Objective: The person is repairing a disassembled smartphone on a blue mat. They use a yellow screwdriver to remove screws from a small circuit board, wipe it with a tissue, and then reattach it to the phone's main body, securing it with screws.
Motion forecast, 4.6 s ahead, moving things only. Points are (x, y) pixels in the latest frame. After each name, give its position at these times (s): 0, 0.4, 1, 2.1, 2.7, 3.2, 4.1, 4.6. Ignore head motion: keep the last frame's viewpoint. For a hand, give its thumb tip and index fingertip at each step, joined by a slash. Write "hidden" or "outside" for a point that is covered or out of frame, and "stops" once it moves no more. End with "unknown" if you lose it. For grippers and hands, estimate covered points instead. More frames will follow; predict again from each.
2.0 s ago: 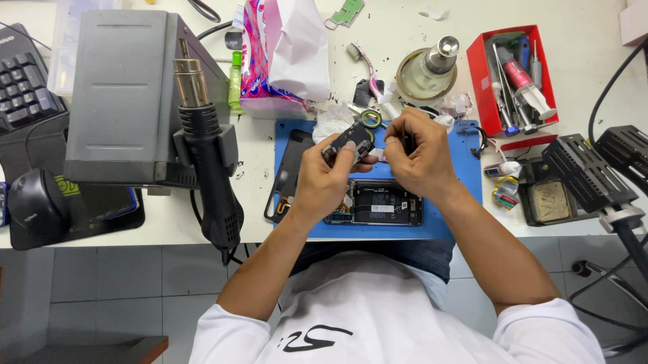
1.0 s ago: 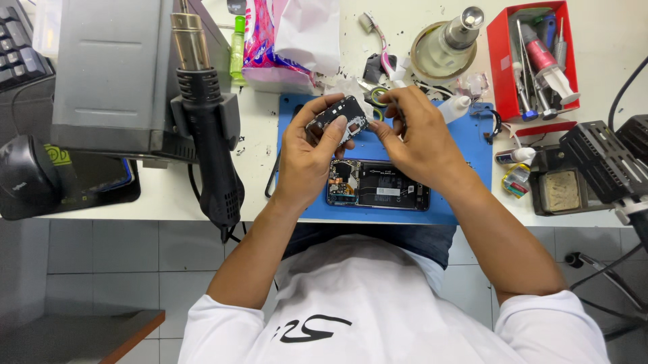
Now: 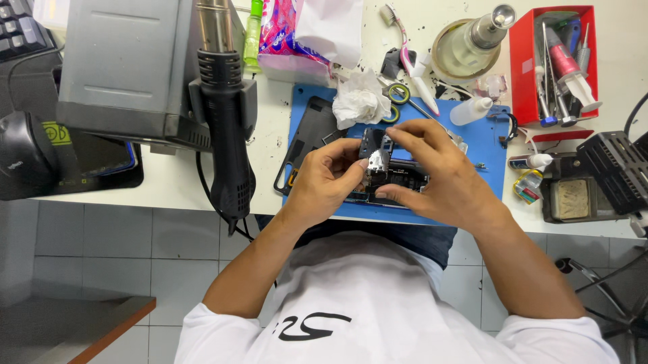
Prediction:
black and silver circuit board cover: (376, 153) (374, 162) (356, 177) (353, 177) (367, 157) (365, 163) (354, 176) (354, 175)
left hand: (365, 163)/(373, 150) (356, 167)/(364, 156) (324, 181)/(336, 177) (323, 184)/(340, 176) (313, 174)/(333, 161) (315, 173)/(332, 166) (322, 185)/(336, 178) (326, 188)/(341, 175)
right hand: (381, 185)/(387, 131) (380, 188)/(382, 150) (363, 199)/(355, 177) (356, 199)/(351, 179) (373, 185)/(372, 145) (369, 190)/(364, 164) (358, 198)/(353, 179) (357, 199)/(353, 181)

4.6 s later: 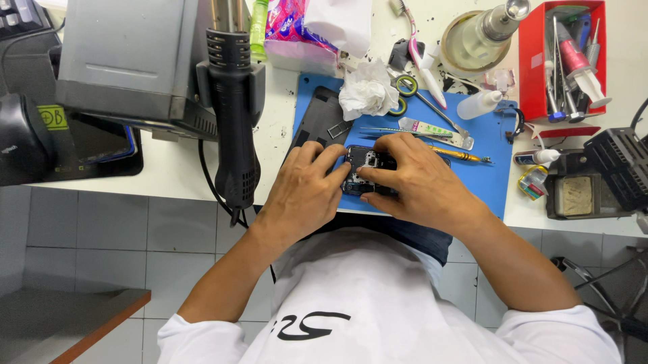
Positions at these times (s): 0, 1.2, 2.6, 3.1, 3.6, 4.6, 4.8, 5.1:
left hand: (333, 180)/(349, 168) (340, 185)/(348, 173) (354, 190)/(364, 163) (352, 189)/(363, 161) (359, 196)/(363, 166) stops
right hand: (365, 193)/(361, 174) (367, 190)/(365, 174) (368, 189)/(368, 173) (375, 189)/(370, 174) (374, 192)/(371, 178) (377, 200)/(375, 192) stops

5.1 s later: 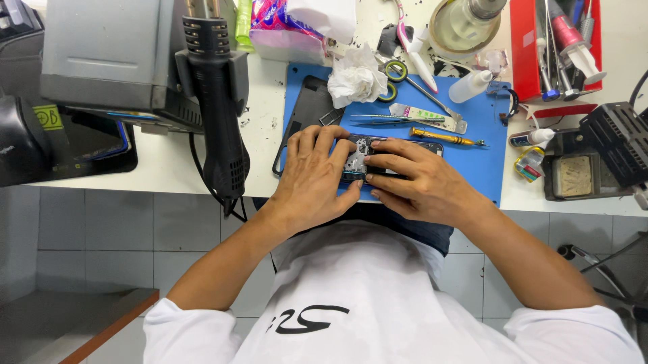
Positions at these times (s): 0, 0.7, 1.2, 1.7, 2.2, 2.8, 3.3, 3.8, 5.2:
black and silver circuit board cover: (356, 157) (356, 156) (360, 156) (355, 158) (354, 158) (353, 160) (355, 159) (351, 160) (391, 131)
left hand: (355, 185)/(351, 153) (353, 183)/(352, 153) (355, 184)/(358, 155) (357, 173)/(346, 137) (341, 169)/(341, 133) (344, 151)/(343, 138) (343, 140)/(344, 139) (339, 137)/(343, 140) (356, 167)/(358, 161)
right hand: (370, 187)/(368, 180) (372, 182)/(366, 175) (369, 182)/(364, 174) (372, 162)/(365, 136) (366, 161)/(368, 137) (361, 158)/(367, 140) (365, 187)/(361, 140) (361, 181)/(357, 140) (387, 155)/(400, 112)

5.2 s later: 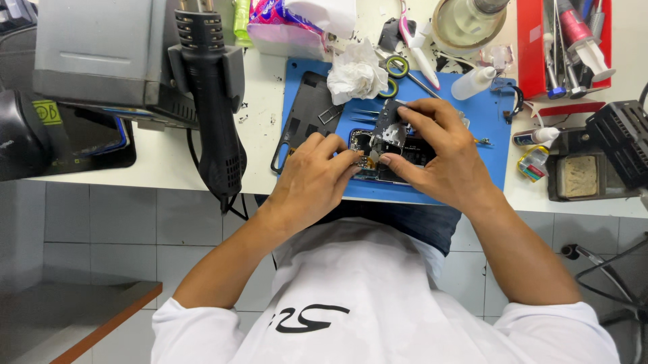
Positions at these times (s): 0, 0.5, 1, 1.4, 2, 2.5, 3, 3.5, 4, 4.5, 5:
black and silver circuit board cover: (390, 128) (394, 128) (386, 136) (365, 154) stops
left hand: (355, 165)/(357, 159) (363, 169)/(363, 168) (355, 181)/(353, 179) (339, 168)/(342, 165) (332, 167)/(344, 158) (331, 168)/(347, 155) (333, 166)/(351, 150) (336, 175)/(356, 157) (335, 188)/(347, 180) (337, 191)/(348, 179) (342, 198)/(353, 175)
right hand: (386, 153)/(400, 109) (385, 155)/(402, 114) (383, 161)/(393, 124) (363, 181)/(371, 155) (362, 176)/(366, 153) (363, 177)/(365, 151) (364, 178)/(362, 149) (361, 176)/(361, 155) (361, 178)/(358, 156) (358, 185)/(357, 156) (373, 188)/(367, 152)

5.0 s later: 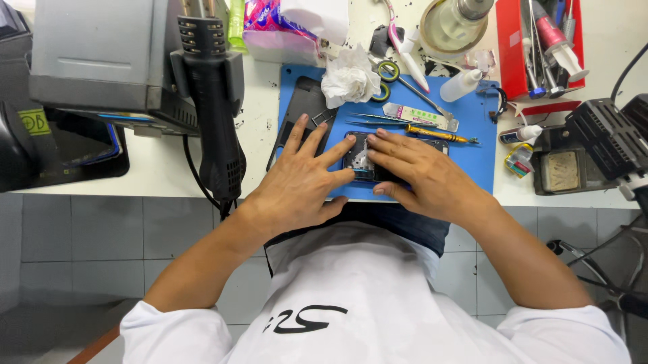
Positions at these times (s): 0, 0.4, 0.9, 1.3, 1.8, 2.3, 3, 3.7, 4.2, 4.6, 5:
left hand: (340, 200)/(349, 177) (339, 200)/(350, 177) (348, 215)/(366, 185) (348, 214)/(365, 183) (346, 212)/(365, 184) (345, 213)/(365, 183) (345, 213)/(364, 185) (352, 213)/(371, 176) (366, 205)/(369, 166) (356, 199)/(365, 171) (353, 198)/(366, 171)
right hand: (370, 189)/(363, 154) (379, 199)/(374, 182) (382, 192)/(374, 183) (384, 185)/(378, 174) (379, 169)/(377, 160) (379, 166)/(374, 153) (379, 167)/(373, 155) (395, 160)/(373, 153) (395, 160)/(374, 153) (402, 172)/(381, 172) (396, 181)/(374, 179)

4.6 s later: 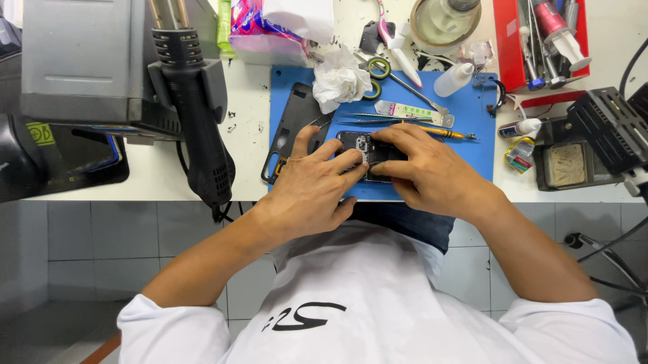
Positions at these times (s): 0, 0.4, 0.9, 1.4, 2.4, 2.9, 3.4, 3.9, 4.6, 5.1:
yellow screwdriver: (438, 131) (438, 131) (438, 131) (438, 131) (426, 128) (423, 127) (414, 128) (415, 131) (417, 96) (430, 98)
left hand: (350, 198)/(358, 170) (347, 198)/(359, 170) (344, 206)/(346, 170) (330, 174)/(343, 150) (315, 153)/(338, 131) (338, 189)/(342, 184) (345, 193)/(337, 188) (350, 195)/(352, 185) (375, 150)/(376, 145) (385, 136)/(384, 128)
right hand: (395, 170)/(374, 171) (389, 179)/(367, 178) (365, 167)/(348, 159) (375, 162)/(348, 147) (432, 129)/(428, 123) (442, 132)/(427, 125) (427, 131)/(418, 121) (423, 135)/(418, 125) (416, 90)/(442, 49) (425, 90)/(464, 63)

